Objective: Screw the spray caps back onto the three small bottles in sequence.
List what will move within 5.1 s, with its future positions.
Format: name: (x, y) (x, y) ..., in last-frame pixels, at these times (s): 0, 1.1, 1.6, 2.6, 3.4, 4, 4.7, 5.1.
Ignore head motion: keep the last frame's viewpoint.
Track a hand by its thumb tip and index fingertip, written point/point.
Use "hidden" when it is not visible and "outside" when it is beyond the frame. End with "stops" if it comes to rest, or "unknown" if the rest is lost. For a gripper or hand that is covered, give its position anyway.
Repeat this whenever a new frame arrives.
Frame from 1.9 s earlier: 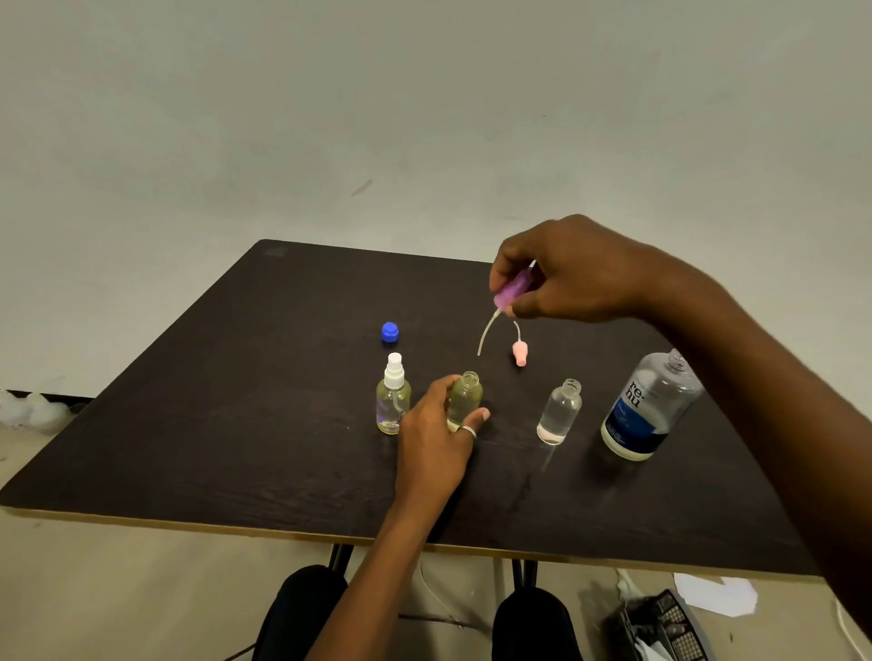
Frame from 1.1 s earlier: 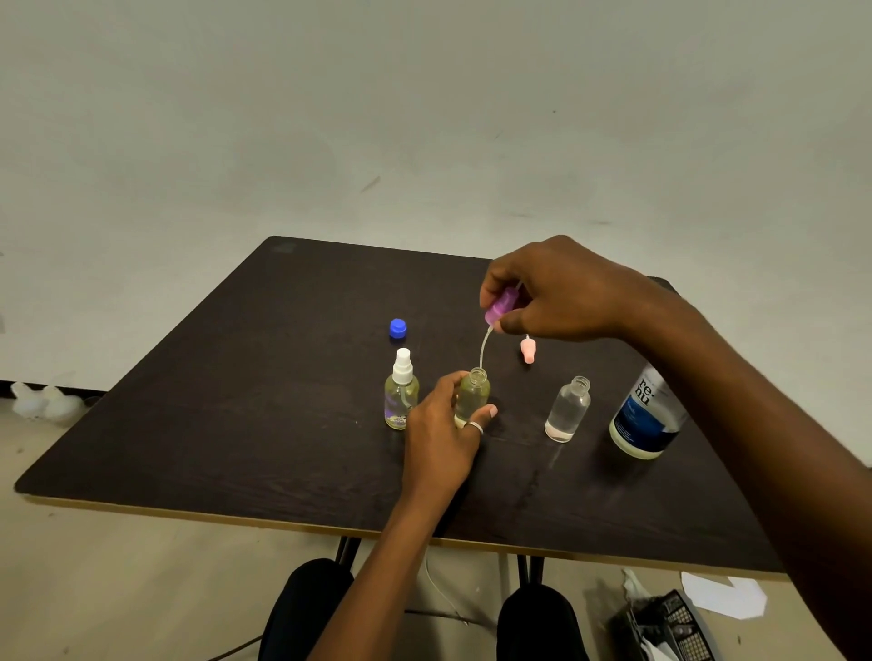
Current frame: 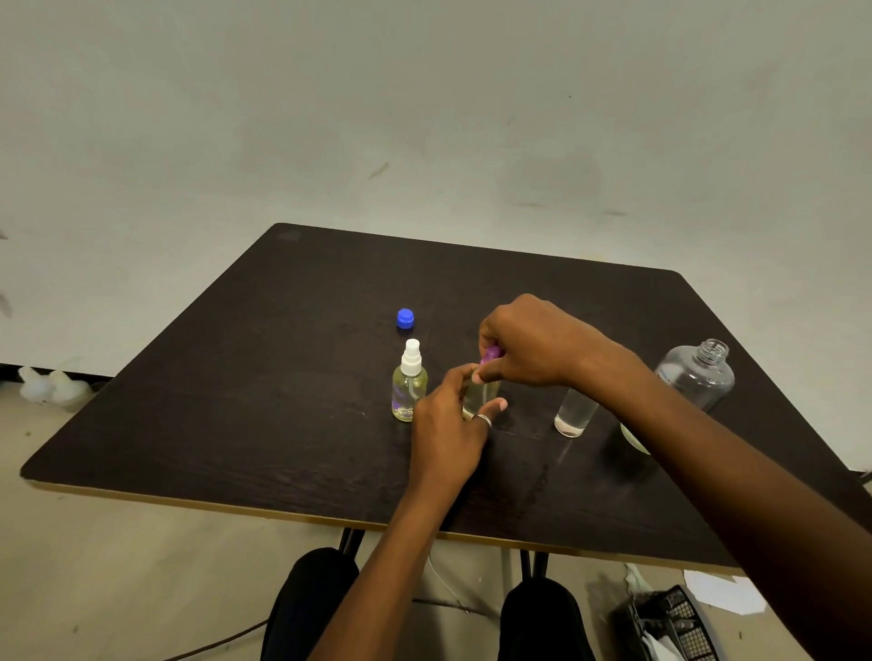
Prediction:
peach-pink spray cap: (541, 342) (541, 342) (541, 342) (541, 342) (539, 335) (586, 298) (595, 324) (569, 365)
small clear bottle: (575, 413) (575, 413) (575, 413) (575, 413) (562, 390) (561, 396) (566, 402) (565, 404)
left hand: (502, 402)/(483, 366) (499, 406)/(483, 372) (479, 414)/(476, 376) (617, 426)/(563, 370) (567, 414)/(548, 381) stops
right hand: (472, 372)/(487, 360) (474, 364)/(493, 358) (473, 356)/(500, 360) (578, 274)/(594, 295) (520, 339)/(551, 346) (582, 311)/(578, 300) (591, 339)/(573, 323) (571, 375)/(550, 360)

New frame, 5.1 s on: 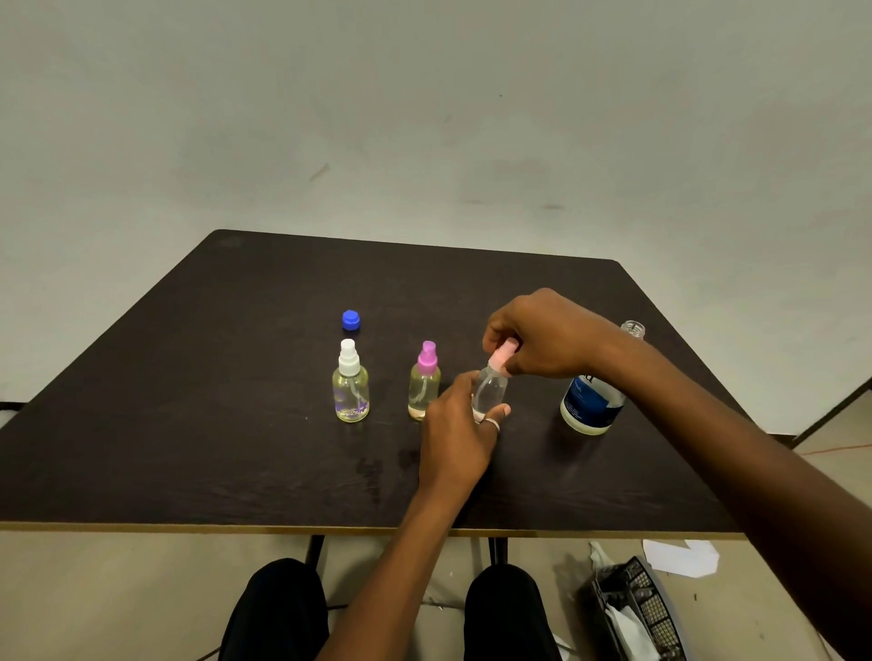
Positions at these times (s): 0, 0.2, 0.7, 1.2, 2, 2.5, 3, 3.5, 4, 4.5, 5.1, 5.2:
left hand: (508, 406)/(485, 374) (507, 406)/(487, 375) (507, 406)/(485, 376) (506, 405)/(485, 376) (507, 405)/(486, 378) (507, 406)/(486, 375) (506, 405)/(483, 376) (505, 404)/(484, 373) (506, 406)/(482, 377) (511, 408)/(486, 377) (492, 420)/(465, 385) (492, 419)/(467, 386)
right hand: (504, 364)/(485, 351) (500, 365)/(481, 359) (484, 367)/(494, 357) (463, 344)/(514, 354) (466, 353)/(526, 360) (501, 366)/(474, 361) (468, 355)/(516, 362) (497, 367)/(482, 360) (494, 363)/(495, 357) (473, 354)/(492, 339) (361, 303)/(359, 298) (358, 311)/(349, 299)

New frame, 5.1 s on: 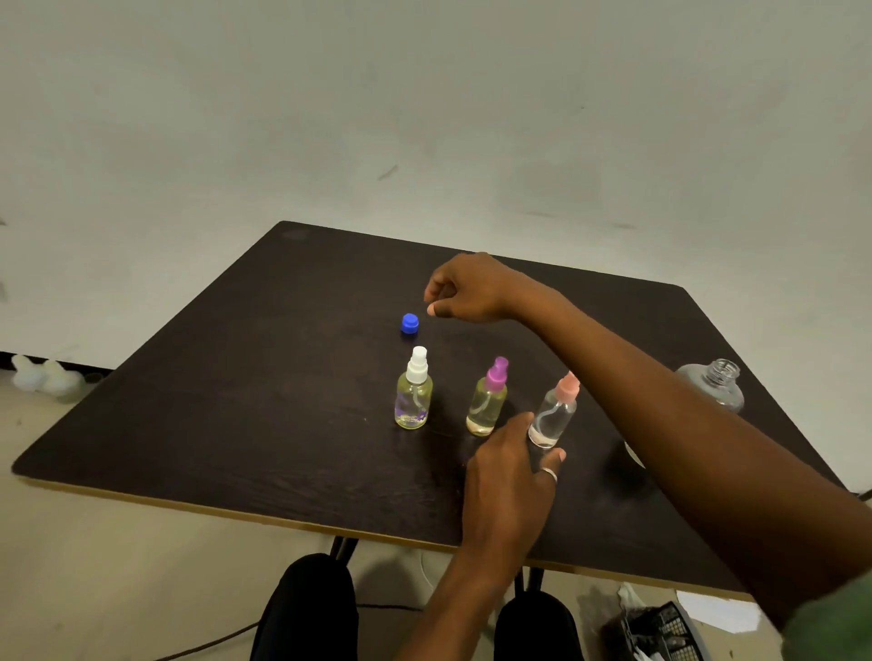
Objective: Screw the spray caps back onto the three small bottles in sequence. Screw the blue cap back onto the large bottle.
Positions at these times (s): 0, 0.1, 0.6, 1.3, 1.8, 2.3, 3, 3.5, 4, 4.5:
blue screw cap: (409, 323) (409, 323) (409, 325) (574, 303) (735, 330) (709, 357) (673, 358) (676, 371) (676, 357) (676, 349)
large clear bottle with blue label: (703, 395) (703, 395) (703, 395) (703, 395) (703, 395) (682, 398) (656, 397) stops
left hand: (559, 445)/(531, 405) (560, 444)/(534, 406) (557, 440)/(536, 407) (562, 456)/(537, 427) (755, 450)/(677, 361) (714, 427)/(659, 355) (684, 422)/(628, 354) (684, 424)/(641, 363) (688, 424)/(629, 353) (688, 425)/(638, 356)
right hand: (431, 310)/(427, 303) (424, 317)/(415, 303) (419, 333)/(404, 329) (582, 306)/(563, 298) (755, 338)/(720, 326) (726, 360)/(692, 350) (677, 359)/(655, 348) (645, 343)/(725, 362) (682, 366)/(646, 350) (653, 349)/(688, 366)

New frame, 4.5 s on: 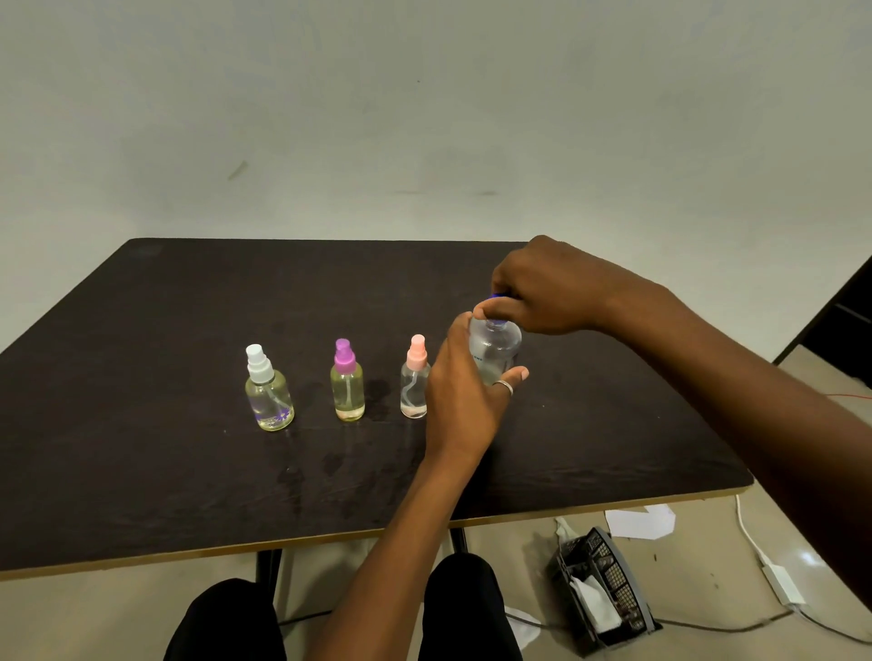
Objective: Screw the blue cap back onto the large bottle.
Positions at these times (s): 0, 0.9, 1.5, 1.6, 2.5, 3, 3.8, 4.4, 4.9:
right hand: (476, 304)/(512, 314) (487, 309)/(488, 308) (459, 293)/(525, 309) (467, 289)/(507, 306) (491, 310)/(492, 303) (476, 305)/(518, 309) (471, 290)/(525, 300) (480, 283)/(517, 305) (479, 283)/(518, 313)

